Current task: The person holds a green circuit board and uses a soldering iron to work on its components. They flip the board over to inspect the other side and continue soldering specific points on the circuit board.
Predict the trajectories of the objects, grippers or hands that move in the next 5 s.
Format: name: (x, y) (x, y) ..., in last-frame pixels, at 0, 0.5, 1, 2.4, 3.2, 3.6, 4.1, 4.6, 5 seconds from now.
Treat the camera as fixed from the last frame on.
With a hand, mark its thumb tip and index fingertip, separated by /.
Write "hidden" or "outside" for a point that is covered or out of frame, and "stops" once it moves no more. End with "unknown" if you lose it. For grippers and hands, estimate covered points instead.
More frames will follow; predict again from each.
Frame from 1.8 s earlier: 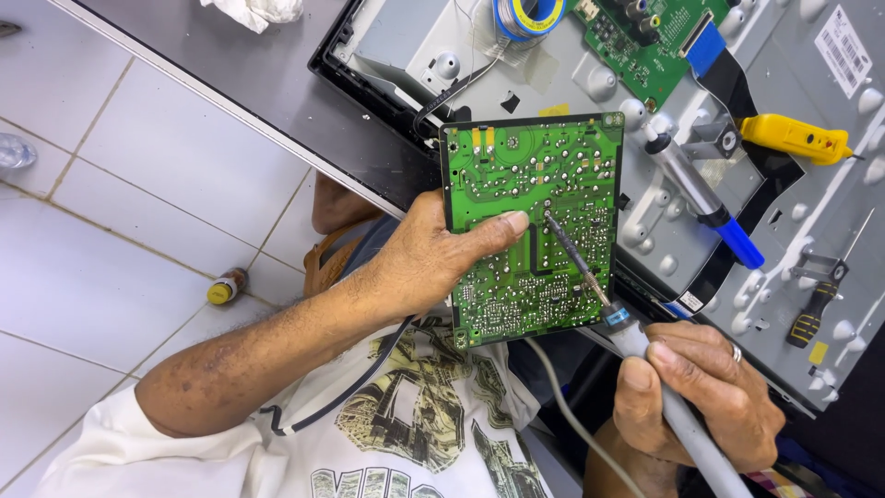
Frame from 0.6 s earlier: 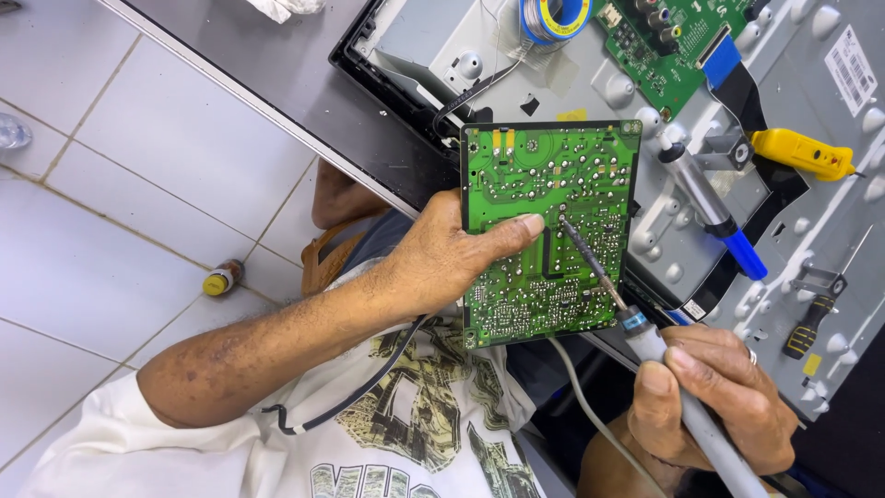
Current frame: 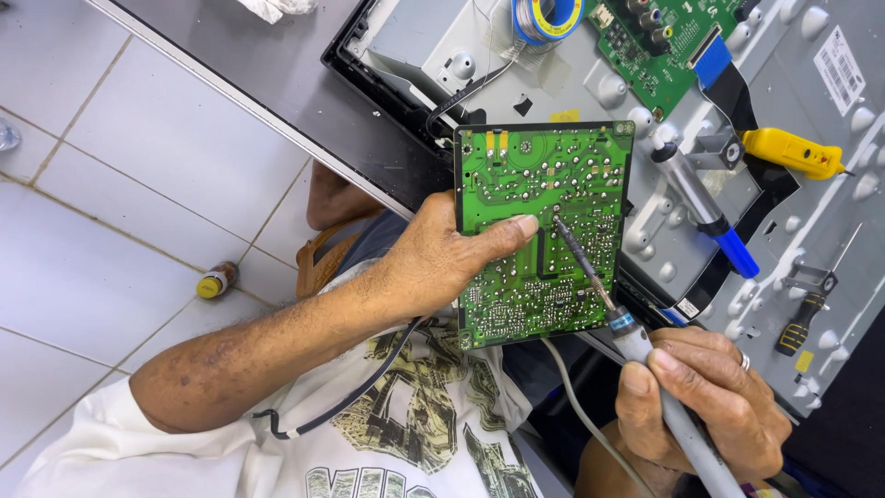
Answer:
green rectangular circuit board: (541, 232) (541, 234) (540, 234) (539, 234) (540, 234) (539, 234) (534, 274) (85, 13) (248, 82)
grey soldering iron: (644, 360) (649, 364) (652, 359) (645, 366) (682, 346) (671, 354) (739, 457) (725, 423) (707, 337)
left hand: (528, 224)/(542, 212) (528, 224)/(539, 216) (528, 225)/(539, 218) (526, 225)/(537, 222) (527, 226)/(533, 230) (528, 226)/(533, 228) (512, 276)/(524, 253) outside (231, 120)/(201, 61)
right hand: (637, 366)/(659, 365) (645, 368)/(668, 368) (644, 358)/(665, 364) (643, 368)/(662, 367) (693, 341)/(704, 359) (680, 351)/(693, 362) (763, 491)/(718, 449) (712, 453)/(755, 425) (652, 352)/(685, 330)

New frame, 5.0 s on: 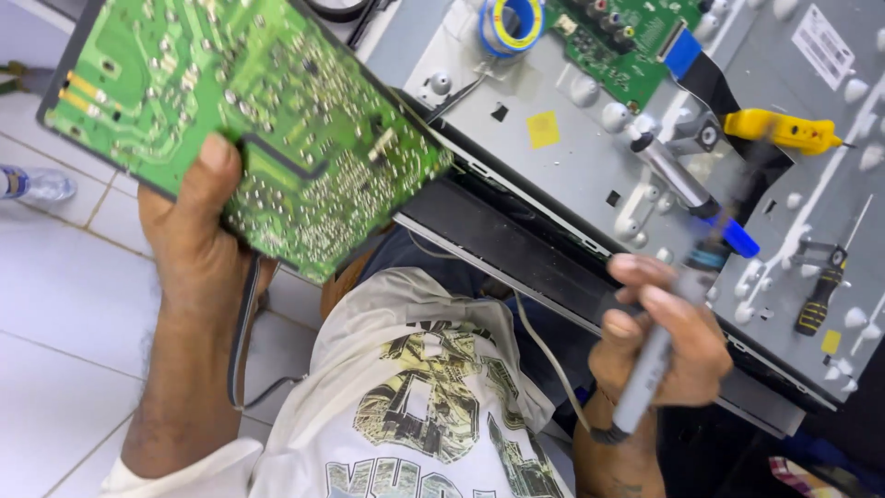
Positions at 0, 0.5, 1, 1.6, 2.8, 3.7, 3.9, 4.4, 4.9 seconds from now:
green rectangular circuit board: (249, 118) (349, 176) (406, 207) (409, 207) (437, 209) (450, 212) (483, 210) (506, 219) (504, 221)
grey soldering iron: (678, 311) (683, 311) (689, 266) (683, 261) (685, 268) (688, 296) (670, 342) (630, 342) (627, 348)
left hand: (234, 151)/(211, 105) (343, 206)/(316, 150) (397, 230)/(381, 181) (399, 228)/(389, 183) (426, 227)/(415, 179) (441, 227)/(434, 189) (466, 224)/(468, 195) (489, 220)/(500, 218) (492, 229)/(483, 251)
right hand: (627, 329)/(658, 307) (697, 352)/(705, 292) (696, 260)/(701, 264) (692, 258)/(697, 260) (699, 263)/(703, 267) (704, 298)/(713, 300) (688, 344)/(693, 339) (643, 349)/(654, 339) (641, 352)/(655, 346)

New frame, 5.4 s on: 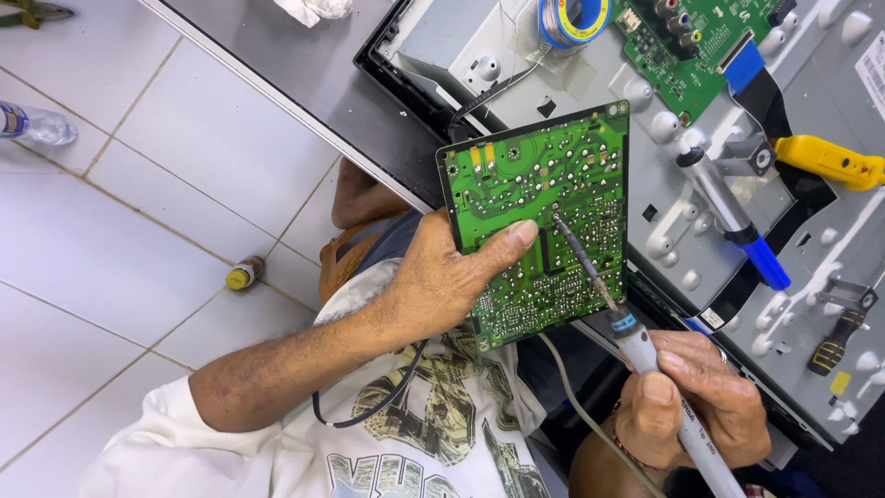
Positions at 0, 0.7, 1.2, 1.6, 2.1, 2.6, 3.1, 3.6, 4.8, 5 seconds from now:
left hand: (528, 228)/(526, 241) (528, 227)/(539, 225) (529, 233)/(530, 242) (530, 233)/(530, 245) (529, 235)/(523, 254) (530, 235)/(528, 245) (529, 235)/(528, 248) (529, 236)/(535, 237) (530, 237)/(521, 258) (530, 237)/(508, 268)
right hand: (663, 372)/(677, 364) (658, 385)/(673, 366) (665, 389)/(681, 371) (670, 389)/(683, 373) (670, 391)/(685, 378) (670, 388)/(680, 373) (667, 387)/(679, 375) (666, 384)/(680, 370) (671, 382)/(685, 375) (674, 382)/(687, 373)

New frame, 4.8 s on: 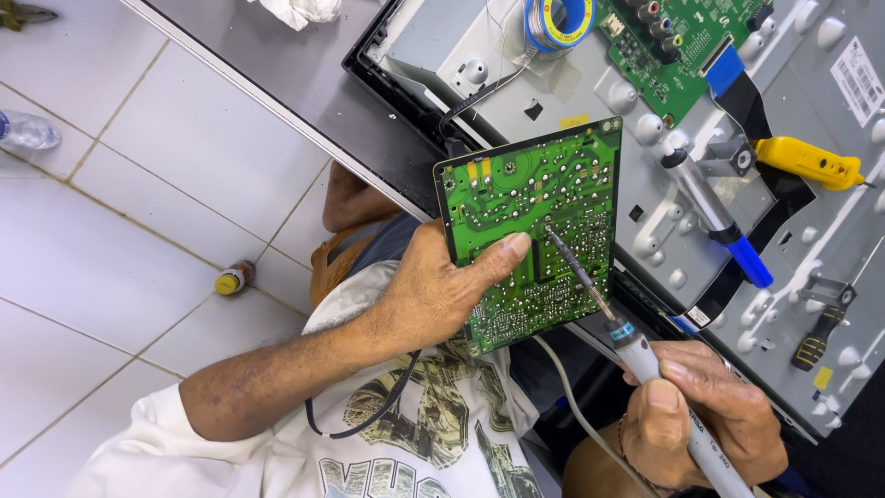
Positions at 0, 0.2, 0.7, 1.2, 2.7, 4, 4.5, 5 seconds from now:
green rectangular circuit board: (531, 235) (533, 236) (534, 237) (531, 237) (535, 242) (446, 216) (501, 214) (521, 236)
grey soldering iron: (650, 373) (650, 373) (652, 373) (653, 373) (668, 381) (679, 311) (687, 378) (672, 361)
left hand: (521, 238)/(513, 260) (521, 239)/(500, 270) (523, 241)/(497, 270) (521, 240)/(497, 272) (522, 241)/(533, 238) (437, 228)/(439, 193) (487, 221)/(489, 198) (508, 244)/(519, 229)
right hand: (661, 380)/(675, 373) (663, 380)/(676, 371) (661, 382)/(675, 372) (663, 376)/(680, 372) (686, 389)/(694, 382) (687, 306)/(692, 304) (706, 385)/(712, 382) (693, 368)/(703, 362)

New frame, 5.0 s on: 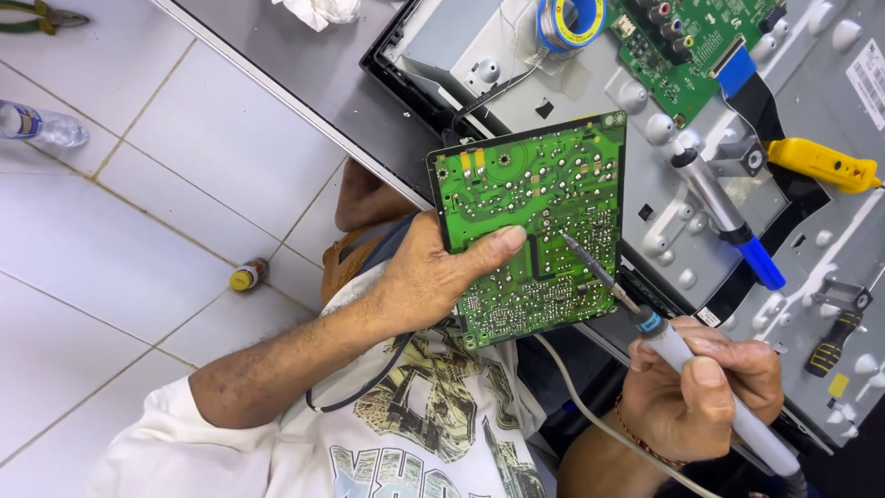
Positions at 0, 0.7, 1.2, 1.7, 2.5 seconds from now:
left hand: (517, 236)/(529, 223) (522, 241)/(500, 265) (521, 242)/(495, 267) (520, 243)/(500, 266) (521, 244)/(493, 270)
right hand: (702, 364)/(711, 359) (695, 359)/(699, 355) (692, 363)/(700, 360) (692, 365)/(695, 359) (690, 365)/(693, 362)

